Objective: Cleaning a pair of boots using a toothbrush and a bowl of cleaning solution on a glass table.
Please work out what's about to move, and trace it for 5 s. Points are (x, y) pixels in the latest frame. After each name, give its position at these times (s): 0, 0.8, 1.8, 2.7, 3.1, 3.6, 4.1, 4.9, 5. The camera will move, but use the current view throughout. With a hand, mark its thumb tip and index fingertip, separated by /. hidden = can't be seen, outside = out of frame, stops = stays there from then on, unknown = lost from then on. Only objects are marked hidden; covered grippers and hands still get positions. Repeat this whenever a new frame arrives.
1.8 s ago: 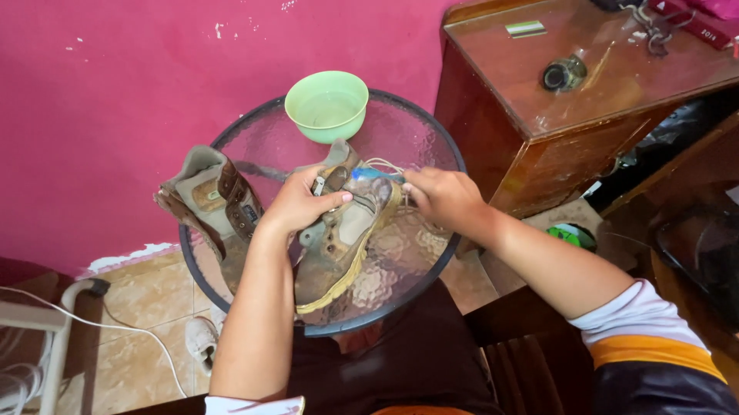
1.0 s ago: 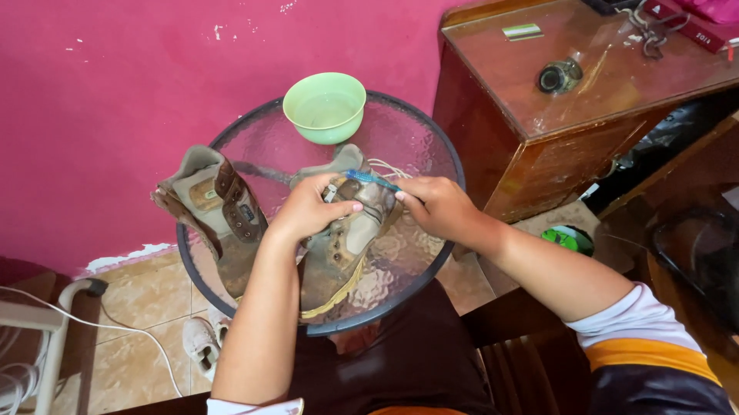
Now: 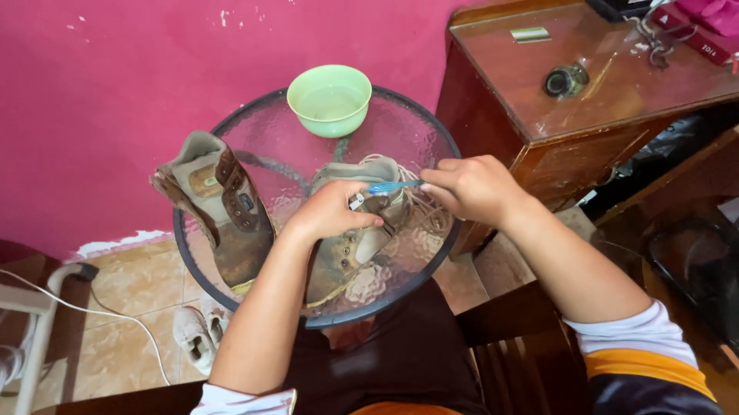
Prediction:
blue toothbrush: (396, 186) (422, 174) (389, 194) (386, 195) (387, 193) (393, 184) (388, 218) (405, 191) (391, 218)
left hand: (388, 223)/(386, 198) (382, 225)/(382, 203) (356, 215)/(370, 196) (353, 214)/(365, 198) (350, 214)/(361, 197) (348, 217)/(358, 200) (338, 215)/(346, 199) (331, 210)/(342, 195) (331, 211)/(340, 196)
right hand: (425, 189)/(421, 182) (449, 180)/(435, 174) (415, 198)/(413, 199) (408, 202)/(410, 200) (415, 202)/(415, 199) (412, 191)/(411, 189) (411, 216)/(411, 213) (426, 193)/(415, 185) (415, 211)/(402, 204)

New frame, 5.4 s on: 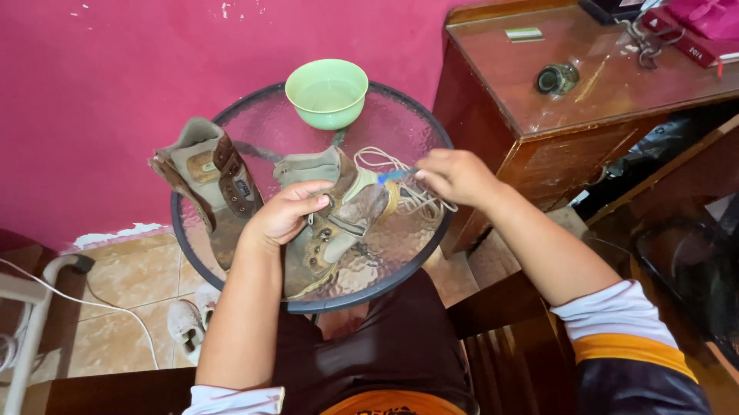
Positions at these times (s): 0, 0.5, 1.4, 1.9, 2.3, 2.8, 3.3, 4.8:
brown hiking boot: (333, 225) (332, 225) (349, 204) (341, 205) (342, 204) (343, 199) (320, 205) (322, 207)
blue toothbrush: (398, 174) (379, 200) (410, 156) (386, 213) (393, 191) (387, 192) (417, 136) (353, 90)
left hand: (320, 199)/(330, 186) (330, 198)/(340, 183) (322, 224)/(331, 210) (358, 222)/(337, 229) (356, 216)/(338, 225) (359, 230)/(355, 216) (365, 249)/(339, 242) (352, 244)/(333, 231)
right hand: (418, 175)/(409, 169) (403, 196)/(393, 188) (420, 164)/(411, 165) (406, 208)/(398, 208) (413, 189)/(405, 184) (409, 189)/(398, 184) (431, 154)/(425, 144) (374, 97)/(378, 115)

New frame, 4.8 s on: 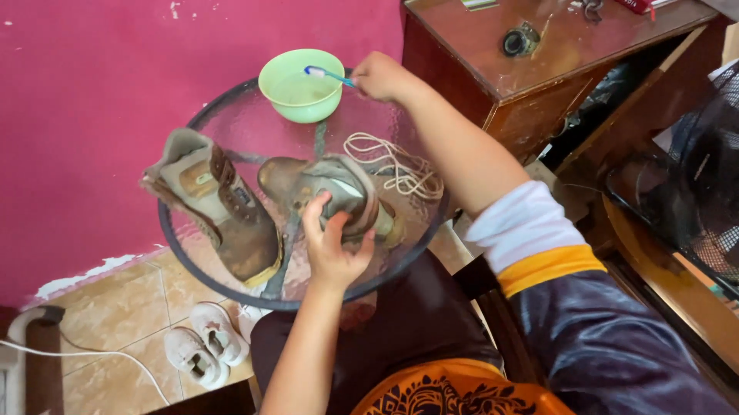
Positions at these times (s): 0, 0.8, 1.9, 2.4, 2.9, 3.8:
blue toothbrush: (331, 75) (389, 198) (392, 173) (379, 207) (396, 173) (396, 172)
left hand: (369, 229)/(347, 220) (370, 221)/(349, 203) (372, 219)/(350, 209) (364, 218)/(347, 209) (363, 218)/(347, 210) (357, 219)/(343, 213)
right hand: (353, 80)/(361, 97) (415, 194)/(408, 186) (416, 177)/(408, 168) (402, 201)/(392, 195) (416, 178)/(408, 170) (419, 177)/(412, 173)

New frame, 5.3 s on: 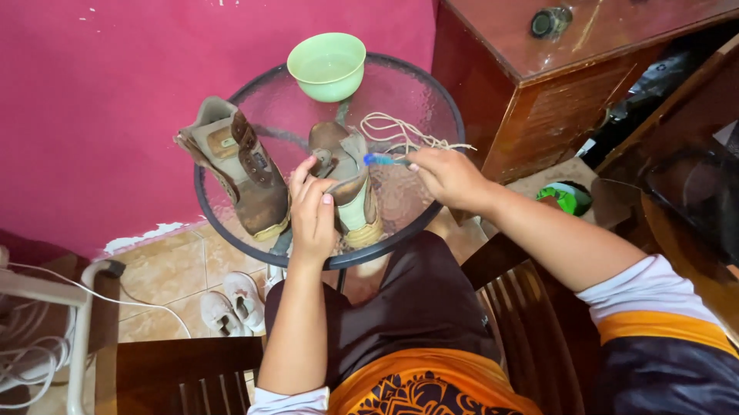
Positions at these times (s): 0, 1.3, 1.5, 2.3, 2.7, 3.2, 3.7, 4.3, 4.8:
brown hiking boot: (344, 184) (348, 190) (351, 189) (355, 192) stops
blue toothbrush: (389, 160) (360, 192) (377, 169) (397, 139) (379, 147) (353, 206) (391, 139) (370, 175) (385, 153)
left hand: (323, 193)/(341, 186) (329, 181)/(329, 197) (319, 176)/(320, 199) (354, 190)/(352, 160) (349, 211)/(358, 169) (345, 206)/(360, 170) (342, 209)/(358, 176) (346, 207)/(360, 167) (340, 206)/(357, 167)
right hand: (415, 167)/(403, 158) (392, 194)/(379, 184) (400, 177)/(392, 163) (415, 152)/(402, 150) (404, 160)/(394, 150) (380, 209)/(375, 203) (412, 154)/(407, 147) (400, 184)/(393, 175) (410, 166)/(406, 163)

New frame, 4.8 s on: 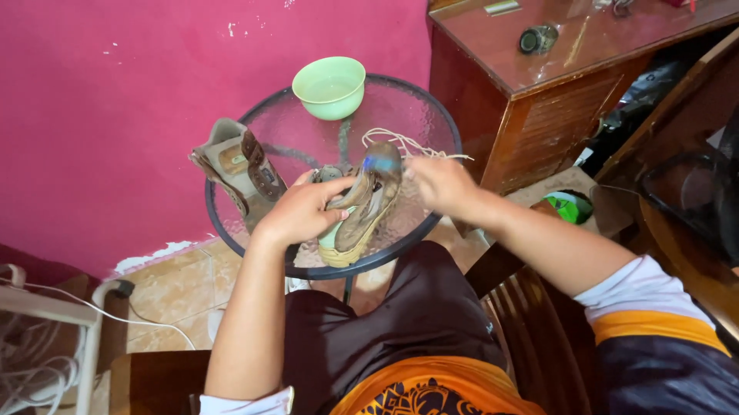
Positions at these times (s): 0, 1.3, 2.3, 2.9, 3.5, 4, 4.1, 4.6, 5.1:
brown hiking boot: (363, 205) (356, 203) (341, 196) (340, 173) (339, 174) (339, 177) (338, 176) (343, 177) (349, 181)
blue toothbrush: (387, 165) (388, 92) (347, 72) (348, 192) (350, 205) (371, 165) (360, 205) (367, 171) (365, 164)
left hand: (345, 215)/(361, 178) (355, 242)/(295, 201) (321, 225)/(308, 209) (311, 201)/(306, 196) (308, 200)/(302, 189) (304, 201)/(298, 188) (304, 203)/(297, 189) (314, 202)/(302, 191) (326, 215)/(309, 200)
right hand: (411, 177)/(407, 174) (415, 97)/(408, 97) (373, 75)/(373, 87) (377, 190)/(364, 183) (384, 205)/(370, 195) (403, 168)/(392, 158) (394, 198)/(377, 192) (401, 172)/(388, 163) (399, 164)/(382, 153)

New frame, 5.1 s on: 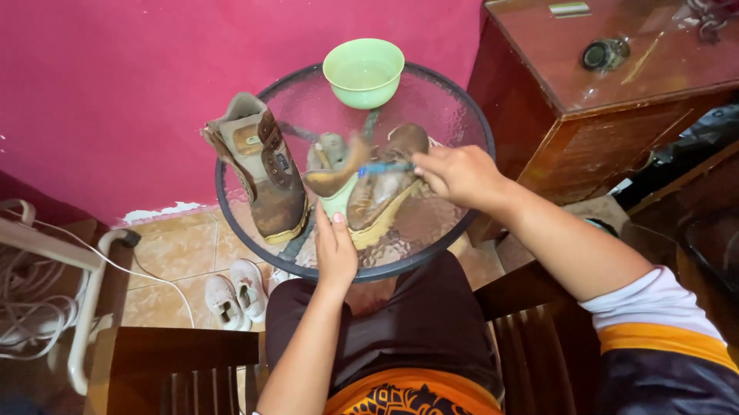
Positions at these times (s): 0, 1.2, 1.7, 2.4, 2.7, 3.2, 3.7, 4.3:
brown hiking boot: (367, 184) (369, 181) (360, 177) (364, 169) (365, 185) (362, 188) (364, 186) (363, 180)
blue toothbrush: (387, 168) (389, 185) (386, 191) (388, 165) (397, 159) (406, 164) (399, 175) (382, 219)
left hand: (337, 217)/(321, 196) (330, 205)/(323, 166) (357, 163)/(339, 167) (363, 170)/(361, 161) (358, 171)/(362, 157) (356, 176)/(357, 167) (357, 175)/(355, 167) (344, 179)/(328, 156)
right hand: (424, 175)/(408, 160) (420, 188)/(411, 178) (419, 189)/(412, 180) (415, 182)/(407, 170) (427, 179)/(419, 165) (433, 175)/(429, 166) (447, 192)/(444, 181) (413, 220)/(407, 211)

